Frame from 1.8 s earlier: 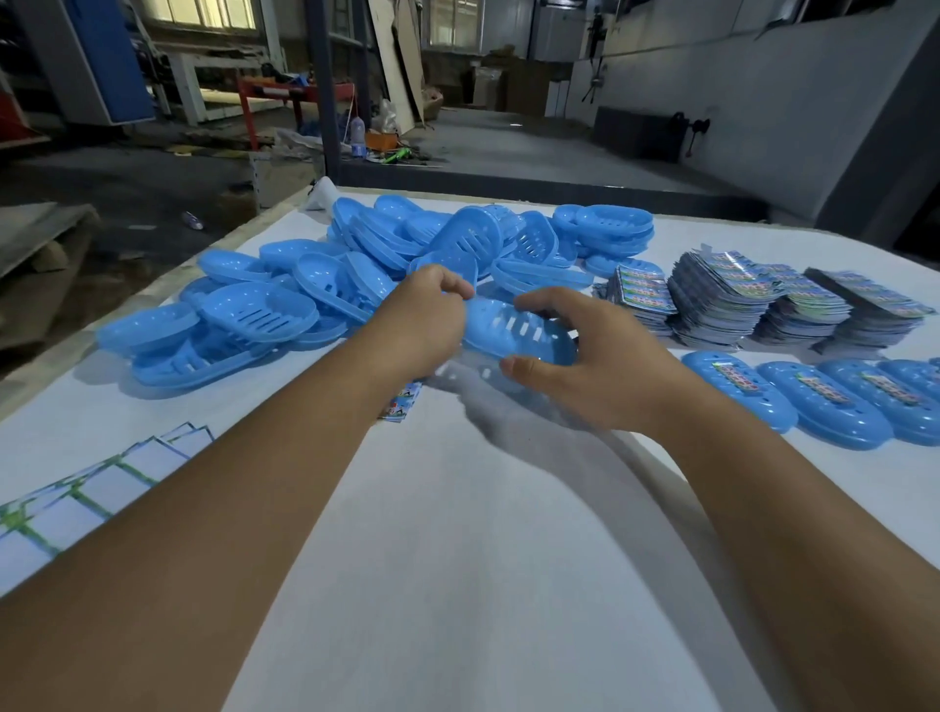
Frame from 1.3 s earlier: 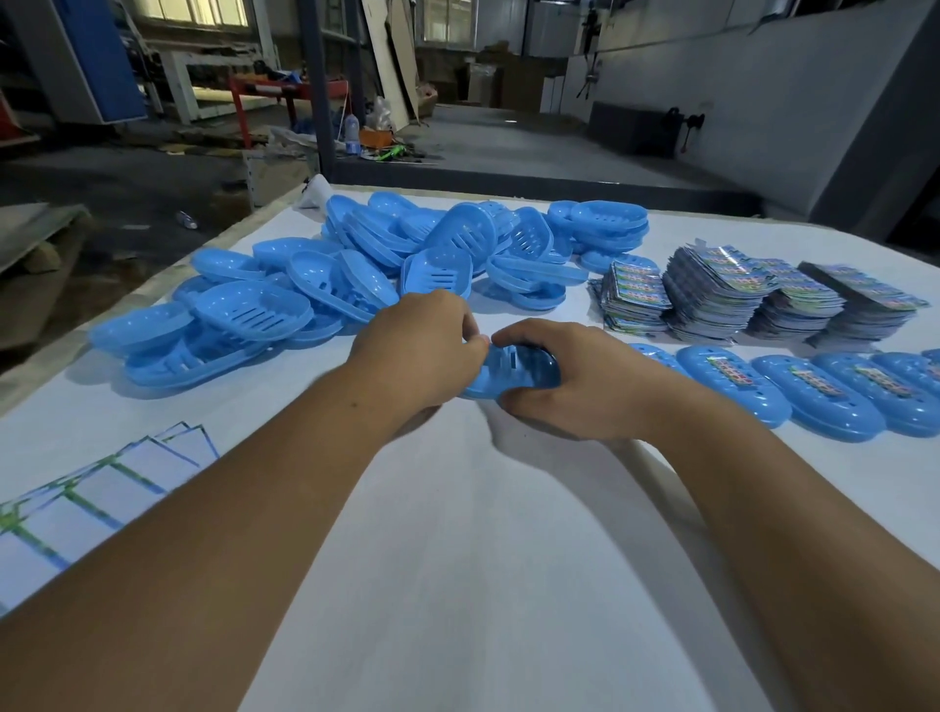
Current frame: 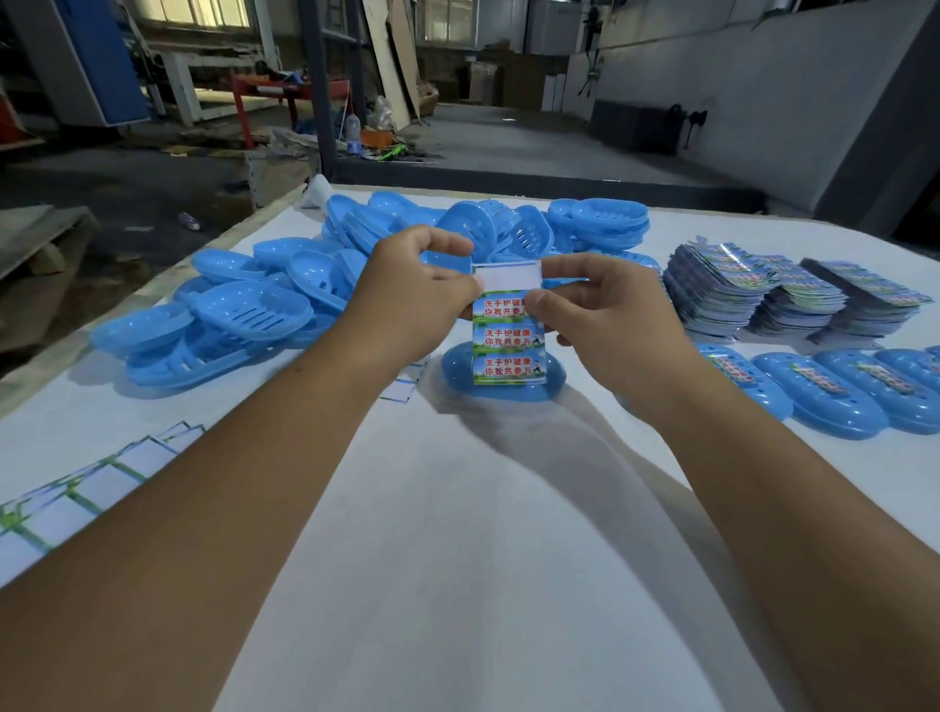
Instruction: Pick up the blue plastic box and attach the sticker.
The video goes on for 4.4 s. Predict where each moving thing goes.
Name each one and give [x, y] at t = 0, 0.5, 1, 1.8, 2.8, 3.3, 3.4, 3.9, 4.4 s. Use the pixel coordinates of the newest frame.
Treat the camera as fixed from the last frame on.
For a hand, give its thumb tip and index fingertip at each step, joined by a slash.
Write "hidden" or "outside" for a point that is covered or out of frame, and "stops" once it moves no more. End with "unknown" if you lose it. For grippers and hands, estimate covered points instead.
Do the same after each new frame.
sticker backing sheet: [508, 323] [525, 321] [528, 322] [475, 336] [401, 391] stops
colorful printed sticker: [507, 307] [521, 306] [522, 309] [525, 311] [517, 318] [525, 322] [522, 320] [512, 315] [521, 310]
colorful printed sticker: [508, 338] [527, 335] [530, 341] [475, 349] hidden hidden hidden hidden hidden
colorful printed sticker: [510, 368] [531, 365] [536, 370] [475, 374] [393, 402] hidden hidden hidden hidden
left hand: [480, 276]/[472, 250] [487, 297]/[484, 255] [501, 300]/[494, 256] [442, 309]/[439, 277] [514, 304]/[510, 318] [524, 304]/[522, 316] [525, 300]/[519, 315] [512, 290]/[497, 312] [496, 294]/[479, 325]
right hand: [528, 290]/[534, 269] [539, 282]/[547, 261] [510, 298]/[524, 325] [553, 300]/[554, 331] [537, 311]/[551, 341] [527, 305]/[530, 325] [522, 303]/[527, 328] [529, 306]/[507, 316] [540, 299]/[554, 332]

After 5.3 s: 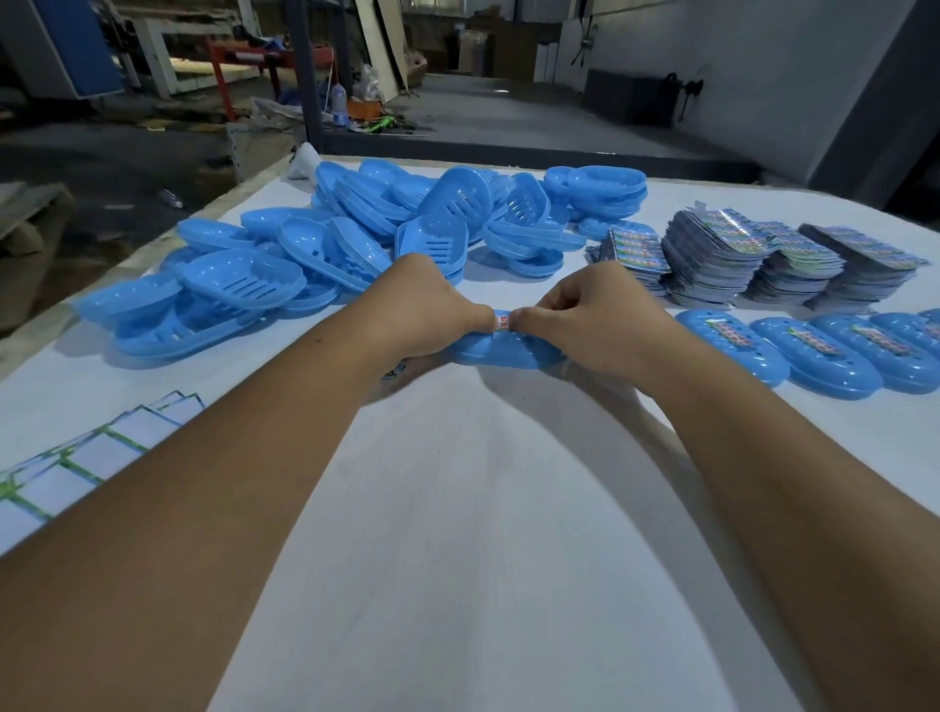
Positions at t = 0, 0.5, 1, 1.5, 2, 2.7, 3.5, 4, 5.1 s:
blue plastic soap box: [505, 342] [504, 343] [506, 343] [506, 343] [502, 339] [531, 353] [641, 363] hidden hidden
blue plastic soap box: [433, 242] [433, 242] [433, 242] [433, 242] [433, 242] [433, 242] [433, 242] [432, 244] [510, 268]
colorful printed sticker: [502, 320] [503, 321] [505, 321] [504, 322] [503, 322] [534, 334] hidden hidden hidden
left hand: [511, 311]/[464, 323] [500, 311]/[460, 326] [491, 309]/[463, 323] [504, 297]/[466, 302] [477, 269]/[434, 288] [463, 258]/[436, 280] [464, 264]/[438, 275] [431, 272]/[424, 242] [457, 248]/[480, 252]
right hand: [508, 313]/[536, 338] [506, 315]/[534, 337] [508, 310]/[545, 343] [515, 300]/[555, 304] [535, 290]/[564, 319] [487, 334]/[508, 296] [598, 320]/[582, 279] [557, 310]/[545, 286] [517, 297]/[547, 205]

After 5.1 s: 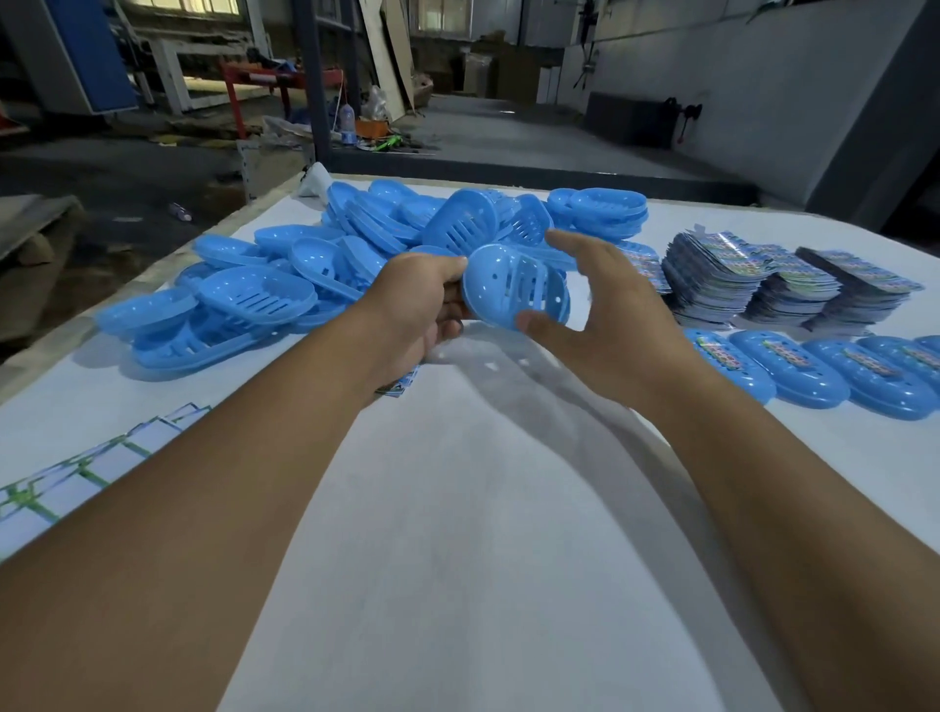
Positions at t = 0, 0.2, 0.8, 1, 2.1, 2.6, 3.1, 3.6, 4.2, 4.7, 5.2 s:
blue plastic soap box: [515, 288] [516, 299] [513, 354] [512, 354] [529, 363] stops
sticker backing sheet: [401, 374] [401, 374] [401, 374] [401, 374] [481, 285] [517, 267] [530, 274] [526, 280] [484, 290] [441, 342] [422, 363]
colorful printed sticker: hidden hidden hidden hidden hidden [515, 280] [528, 286] [525, 292] [535, 282] [549, 281] [533, 289]
colorful printed sticker: [394, 389] [394, 389] [394, 389] hidden hidden [516, 311] [533, 318] [525, 323] [487, 312] [432, 368] [414, 382]
left hand: [464, 267]/[486, 272] [465, 279]/[489, 280] [435, 297]/[402, 303] [437, 330]/[394, 325] [485, 257]/[510, 266] [474, 249]/[494, 281] [504, 280]/[504, 306] [511, 284]/[512, 306] [453, 285]/[437, 311] [421, 323]/[387, 325] [411, 304]/[368, 309]
right hand: [522, 315]/[551, 227] [506, 330]/[526, 261] [504, 372]/[510, 320] [496, 377]/[506, 321] [480, 300]/[507, 300] [533, 268]/[563, 267] [535, 279]/[553, 292] [527, 277]/[531, 315] [553, 271]/[553, 300] [567, 277]/[565, 292] [548, 280]/[553, 309]

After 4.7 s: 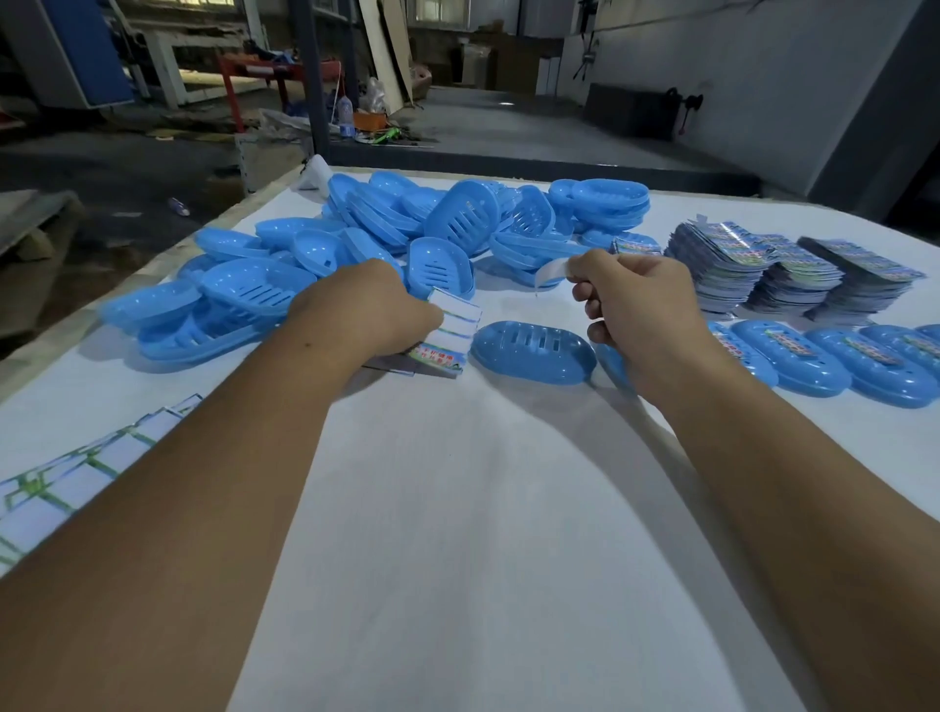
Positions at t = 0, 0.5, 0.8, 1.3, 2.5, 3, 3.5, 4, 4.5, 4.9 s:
sticker backing sheet: [445, 332] [426, 351] stops
colorful printed sticker: [552, 272] [536, 279] [523, 289] [522, 287] [539, 327] [538, 332] stops
colorful printed sticker: [436, 358] [417, 371] stops
left hand: [425, 314]/[390, 316] [414, 295]/[371, 300] [516, 277]/[499, 297] [528, 286]/[513, 304] [521, 313]/[496, 336] [516, 320]/[482, 341] [522, 324]/[494, 346] [527, 314]/[495, 321] [501, 289]/[470, 304] [490, 276]/[496, 280]
right hand: [570, 267]/[568, 282] [552, 270]/[556, 300] [535, 278]/[541, 301] [524, 271]/[530, 302] [557, 320]/[600, 342] [556, 323]/[592, 347] [548, 324]/[584, 344] [547, 317]/[583, 321] [565, 310]/[601, 337] [505, 353]/[508, 303]

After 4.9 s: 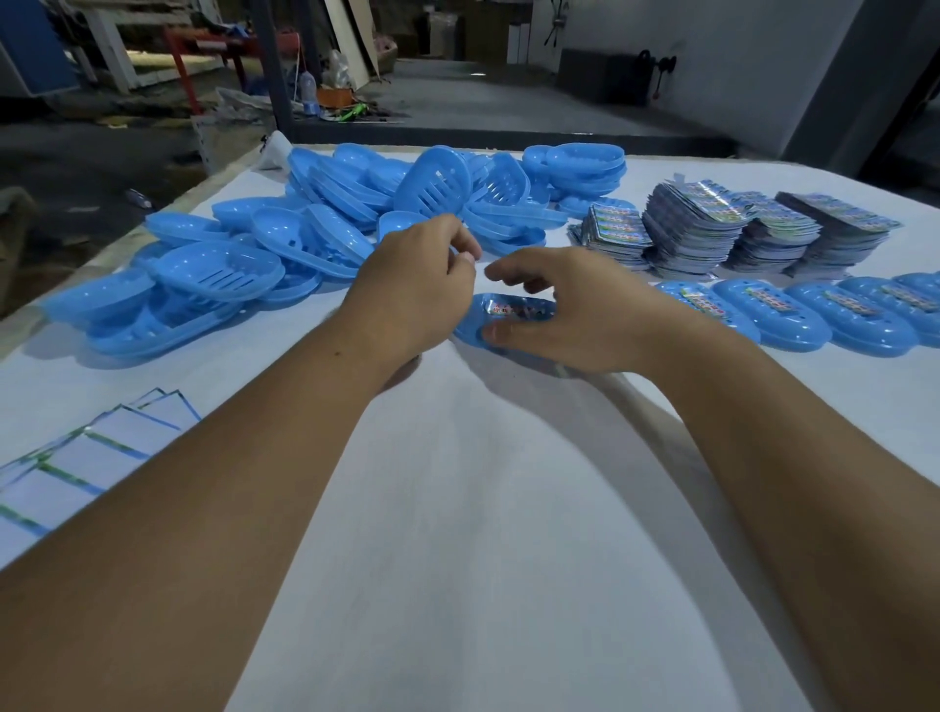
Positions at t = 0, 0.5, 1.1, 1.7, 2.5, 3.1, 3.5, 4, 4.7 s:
blue plastic soap box: [514, 324] [552, 333] hidden hidden hidden hidden hidden hidden hidden
blue plastic soap box: [407, 236] [407, 236] [407, 236] [409, 242] [447, 208] [514, 237] [495, 320] [494, 325] [498, 328]
sticker backing sheet: [398, 327] [398, 327] [398, 327] [398, 327] [398, 327] [398, 327] [398, 327] [385, 328] [449, 243]
colorful printed sticker: [391, 349] [391, 349] [391, 349] [391, 349] [391, 349] [391, 349] [391, 349] [375, 355] [461, 291]
left hand: [462, 247]/[470, 252] [475, 254]/[469, 246] [473, 260]/[470, 263] [393, 255]/[398, 230] [419, 199]/[448, 183] [450, 216]/[478, 218] [426, 291]/[378, 290] [409, 318]/[374, 267] [449, 223]/[446, 219]
right hand: [483, 326]/[484, 275] [505, 304]/[521, 269] [586, 298]/[551, 256] [527, 296]/[499, 274] [505, 273]/[510, 211] [497, 283]/[518, 191] [488, 355]/[475, 288] [478, 347]/[472, 294] [489, 276]/[489, 255]

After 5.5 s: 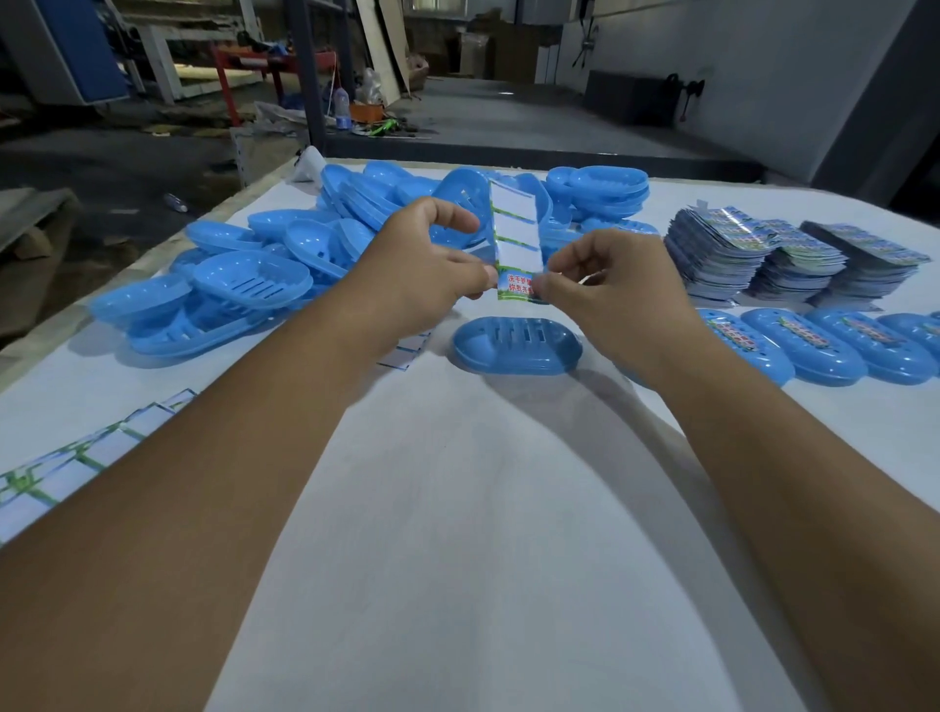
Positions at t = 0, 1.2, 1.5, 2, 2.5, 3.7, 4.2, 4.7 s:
sticker backing sheet: [515, 242] [507, 244] [506, 249] [509, 254] [440, 292] hidden [422, 345] [422, 345]
left hand: [500, 273]/[477, 233] [510, 285]/[492, 251] [505, 280]/[484, 250] [474, 280]/[456, 250] [399, 296]/[393, 288] [527, 270]/[523, 287] [515, 259]/[498, 285] [507, 255]/[492, 274]
right hand: [529, 276]/[547, 272] [521, 285]/[538, 310] [523, 291]/[528, 323] [525, 288]/[534, 312] [540, 286]/[537, 309] [528, 275]/[541, 300] [522, 256]/[517, 289] [556, 271]/[560, 305]

